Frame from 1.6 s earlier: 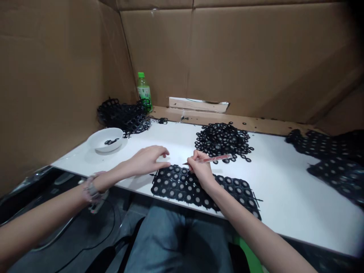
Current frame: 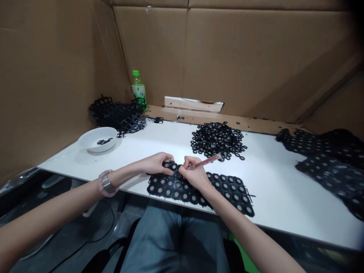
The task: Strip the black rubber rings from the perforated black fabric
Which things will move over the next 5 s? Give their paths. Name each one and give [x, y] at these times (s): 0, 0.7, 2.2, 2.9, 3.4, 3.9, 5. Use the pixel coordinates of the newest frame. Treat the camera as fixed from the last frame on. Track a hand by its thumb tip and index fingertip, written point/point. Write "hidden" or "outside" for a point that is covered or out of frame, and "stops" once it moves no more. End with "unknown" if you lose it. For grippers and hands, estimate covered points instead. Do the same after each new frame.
red pen-shaped tool: [202, 163] [193, 168] [196, 174] [201, 173] [202, 174] [197, 178] [210, 159]
left hand: [174, 174]/[173, 167] [175, 173]/[175, 169] [174, 179]/[168, 181] [169, 191]/[172, 176] [169, 190]/[173, 175] [169, 191]/[173, 175] [180, 174]/[179, 171]
right hand: [183, 167]/[188, 169] [178, 171]/[183, 174] [178, 176]/[184, 180] [179, 182]/[185, 184] [178, 181]/[186, 184] [175, 184]/[183, 187] [190, 163]/[196, 166]

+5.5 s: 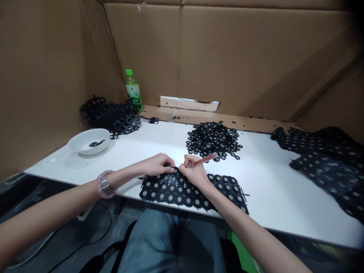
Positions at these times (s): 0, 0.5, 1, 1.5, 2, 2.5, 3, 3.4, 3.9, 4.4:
red pen-shaped tool: [200, 162] [207, 161] [202, 165] [196, 171] [206, 172] [200, 175] [208, 174] [205, 175] [206, 184] [202, 184]
left hand: [175, 171]/[172, 175] [176, 177]/[173, 174] [175, 178]/[174, 173] [175, 178]/[175, 173] [173, 190]/[177, 176] [172, 189]/[178, 177] [171, 189]/[173, 172] [169, 205]/[162, 191] [170, 195]/[172, 190] [168, 198]/[173, 189]
right hand: [182, 166]/[188, 169] [186, 164]/[192, 167] [182, 172]/[188, 175] [181, 173]/[186, 177] [182, 178]/[189, 180] [179, 183]/[186, 186] [183, 180]/[190, 182] [182, 181]/[190, 183] [180, 189]/[188, 192] [178, 190]/[186, 193]

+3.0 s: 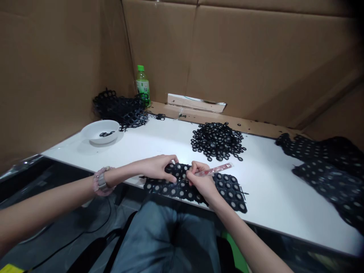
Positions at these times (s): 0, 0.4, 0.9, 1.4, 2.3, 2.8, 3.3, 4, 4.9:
red pen-shaped tool: [212, 171] [209, 171] [209, 180] [205, 180] [219, 157] [213, 159] [214, 160] [211, 163] [217, 163]
left hand: [176, 181]/[178, 167] [173, 195]/[167, 183] [175, 187]/[176, 183] [172, 189]/[176, 182] [187, 164]/[180, 162] [186, 164]/[183, 166] [187, 163]/[184, 166] [185, 170]/[186, 166] [183, 179]/[189, 166]
right hand: [187, 174]/[194, 177] [186, 175]/[194, 178] [184, 182]/[192, 185] [182, 183]/[190, 187] [197, 158]/[205, 161] [193, 160]/[199, 163] [194, 160]/[200, 163] [191, 165]/[197, 169] [194, 164]/[202, 168]

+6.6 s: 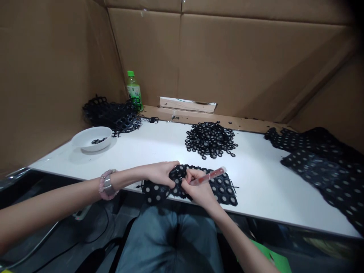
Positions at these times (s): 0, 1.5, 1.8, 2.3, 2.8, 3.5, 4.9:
black perforated rubber sheet: [188, 184] [182, 180] [182, 180] [182, 180] [182, 179] [182, 179] [181, 181]
red pen-shaped tool: [205, 177] [215, 155] [208, 157] [206, 159] [215, 158] [204, 166] [208, 174]
left hand: [171, 185]/[180, 173] [184, 167]/[178, 165] [185, 165]/[180, 168] [184, 164]/[182, 168] [185, 169]/[182, 166] [184, 169]/[183, 165] [180, 183]/[187, 173]
right hand: [184, 180]/[191, 185] [196, 156]/[204, 159] [191, 160]/[196, 162] [190, 160]/[195, 163] [193, 158]/[199, 162] [189, 166]/[194, 170] [188, 176]/[193, 180]

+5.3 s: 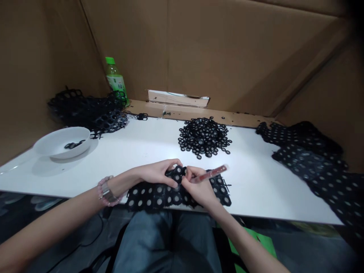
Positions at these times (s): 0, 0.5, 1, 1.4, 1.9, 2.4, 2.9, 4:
black perforated rubber sheet: [177, 189] [176, 179] [174, 180] [174, 179] [173, 180] stops
red pen-shaped tool: [208, 175] [208, 164] [201, 174] [200, 176] [223, 162] [206, 157] [200, 159] [216, 162]
left hand: [178, 186]/[183, 172] [170, 182]/[183, 166] [170, 187]/[180, 173] [170, 185]/[181, 171] [179, 175]/[179, 169] [181, 164]/[177, 168] [182, 162]/[180, 166] [180, 168]/[182, 165]
right hand: [184, 178]/[193, 182] [185, 167]/[194, 171] [179, 177]/[186, 181] [177, 179]/[184, 183] [194, 160]/[203, 165] [189, 159]/[195, 163] [187, 159]/[193, 164] [191, 164]/[199, 169]

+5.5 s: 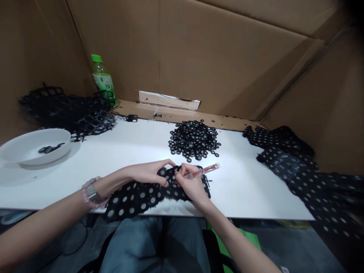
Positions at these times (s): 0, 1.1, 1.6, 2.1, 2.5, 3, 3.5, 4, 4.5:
red pen-shaped tool: [200, 172] [197, 179] [190, 191] [203, 158] [201, 157] [192, 161] [204, 161] stops
left hand: [166, 185]/[177, 168] [165, 193]/[175, 175] [164, 192]/[176, 174] [176, 166]/[173, 169] [175, 165]/[172, 167] [176, 165]/[174, 169] [175, 172]/[174, 166] [174, 172]/[174, 166] [178, 178]/[172, 172]
right hand: [177, 174]/[184, 179] [174, 183]/[183, 187] [171, 188]/[179, 192] [183, 159]/[190, 162] [183, 160]/[188, 163] [180, 161]/[186, 165] [184, 163]/[191, 166] [182, 164]/[189, 168] [184, 161]/[192, 165]

